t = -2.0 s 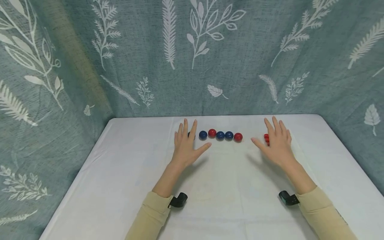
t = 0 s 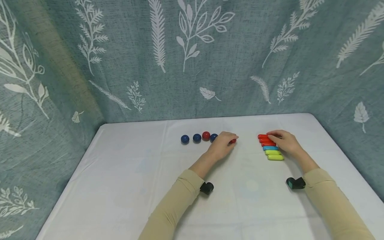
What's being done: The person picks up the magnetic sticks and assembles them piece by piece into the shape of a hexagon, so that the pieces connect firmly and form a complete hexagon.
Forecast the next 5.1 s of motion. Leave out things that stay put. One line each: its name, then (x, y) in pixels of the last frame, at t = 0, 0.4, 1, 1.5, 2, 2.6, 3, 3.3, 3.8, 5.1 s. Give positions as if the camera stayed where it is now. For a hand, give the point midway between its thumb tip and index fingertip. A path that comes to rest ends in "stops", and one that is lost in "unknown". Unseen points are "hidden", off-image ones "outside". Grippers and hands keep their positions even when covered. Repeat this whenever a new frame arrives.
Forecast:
red magnetic ball: (233, 141) (235, 145) (230, 153) (208, 171) (191, 180) stops
red magnetic stick: (265, 136) (265, 136) (265, 136) (265, 136) (265, 136) (262, 137) (257, 136) (250, 138) (238, 149) (203, 174)
left hand: (228, 139) (229, 143) (224, 152) (203, 168) (188, 178) stops
right hand: (258, 134) (258, 135) (258, 135) (257, 134) (257, 134) (255, 134) (249, 135) (242, 137) (230, 148) (195, 174)

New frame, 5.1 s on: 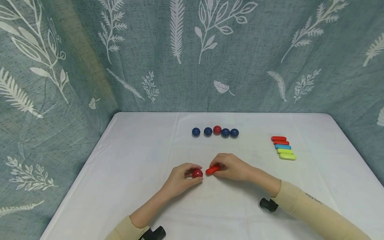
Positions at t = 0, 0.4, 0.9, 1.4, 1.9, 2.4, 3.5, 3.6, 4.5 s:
dark blue magnetic ball: (235, 133) (235, 133) (235, 133) (235, 133) (235, 133) (236, 136) (225, 162) (224, 164) (222, 165)
left hand: (195, 172) (195, 172) (195, 172) (195, 172) (195, 172) (195, 172) (195, 172) (195, 172) (203, 168)
right hand: (204, 170) (201, 170) (204, 166) (227, 133) (225, 131) (226, 136) (216, 162) (215, 163) (213, 165)

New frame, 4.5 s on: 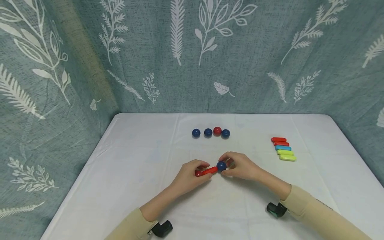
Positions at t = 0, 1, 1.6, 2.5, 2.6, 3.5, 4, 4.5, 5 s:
dark blue magnetic ball: (226, 134) (226, 134) (226, 134) (231, 147) stops
red magnetic stick: (279, 139) (279, 139) (279, 139) (279, 139) (279, 139) (271, 139) (251, 153) (235, 165) (231, 168)
left hand: (203, 169) (214, 164) (213, 164) (213, 165) (213, 165) (213, 166) (213, 167) (212, 169) (212, 170)
right hand: (212, 166) (222, 135) (217, 133) (222, 146) (223, 145) (257, 139) (239, 152) (223, 165) (219, 168)

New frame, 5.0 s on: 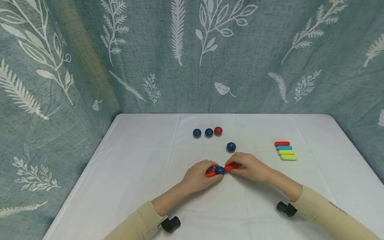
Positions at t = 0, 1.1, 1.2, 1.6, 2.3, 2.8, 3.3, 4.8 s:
red magnetic ball: hidden (182, 179) (180, 179) (177, 179) (179, 180) (177, 180) (176, 180) (172, 181)
red magnetic stick: (211, 174) hidden hidden hidden (188, 177) (187, 177) (185, 177) (181, 178)
dark blue magnetic ball: (220, 171) (210, 171) (208, 171) (205, 171) hidden hidden hidden hidden
dark blue magnetic ball: (231, 147) (231, 149) (231, 152) (229, 162) (228, 164) (226, 164) (225, 165) (222, 167)
red magnetic stick: (231, 167) (222, 170) (220, 170) (217, 169) (220, 167) (218, 168) (217, 168) (213, 170)
red magnetic stick: (282, 143) (282, 143) (282, 143) (282, 143) (282, 143) (278, 144) (274, 144) (234, 164)
left hand: (212, 170) (212, 170) (210, 169) (207, 169) (218, 164) (219, 163) (217, 164) (215, 166)
right hand: (219, 168) (221, 149) (221, 152) (219, 162) (220, 163) (254, 142) (260, 143) (221, 164)

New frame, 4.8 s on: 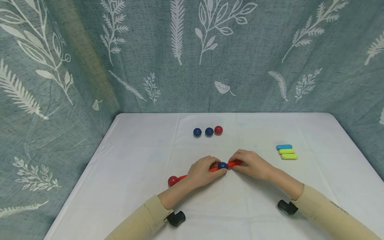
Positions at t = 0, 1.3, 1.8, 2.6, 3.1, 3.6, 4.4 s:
red magnetic ball: (172, 181) (164, 185) (164, 185) (162, 184) (160, 185) stops
red magnetic stick: (182, 178) (177, 181) (177, 181) (175, 181) stops
dark blue magnetic ball: (223, 166) (216, 167) (215, 167) (214, 167) (212, 167) (213, 168) hidden
red magnetic stick: (214, 169) hidden hidden hidden hidden hidden (194, 175)
red magnetic stick: (235, 163) (227, 164) stops
red magnetic ball: (218, 130) (218, 130) (219, 131) (232, 150) (236, 161) (234, 163) (234, 164)
left hand: (215, 165) (217, 166) (216, 165) (215, 166) (214, 166) (215, 167) (226, 163)
right hand: (222, 164) (213, 131) (210, 131) (220, 150) (224, 162) (223, 163) (241, 154)

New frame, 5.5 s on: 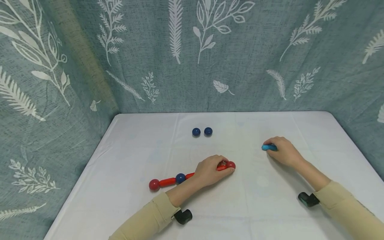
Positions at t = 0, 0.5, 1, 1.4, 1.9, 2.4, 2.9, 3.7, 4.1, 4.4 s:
red magnetic ball: (154, 185) (153, 185) (152, 185) (150, 186) (140, 187) stops
red magnetic stick: (167, 182) (166, 182) (165, 182) (163, 182) (154, 185) stops
dark blue magnetic ball: (181, 179) (179, 179) (178, 179) (176, 179) (167, 182) stops
red magnetic stick: (190, 176) (188, 176) (187, 176) (185, 176) (180, 179) stops
red magnetic ball: (231, 165) (229, 166) (228, 167) (227, 166) (219, 166) stops
light blue magnetic stick: (269, 147) (249, 160) (241, 165) (239, 164) (231, 166) stops
dark blue magnetic ball: (208, 131) (208, 131) (208, 131) (208, 131) (208, 131) (208, 131) (208, 131) (213, 139) (225, 146) (237, 153)
right hand: (255, 147) (236, 159) (227, 165) (227, 164) (222, 164) (211, 140) (200, 132) (203, 139) (215, 147) (227, 154)

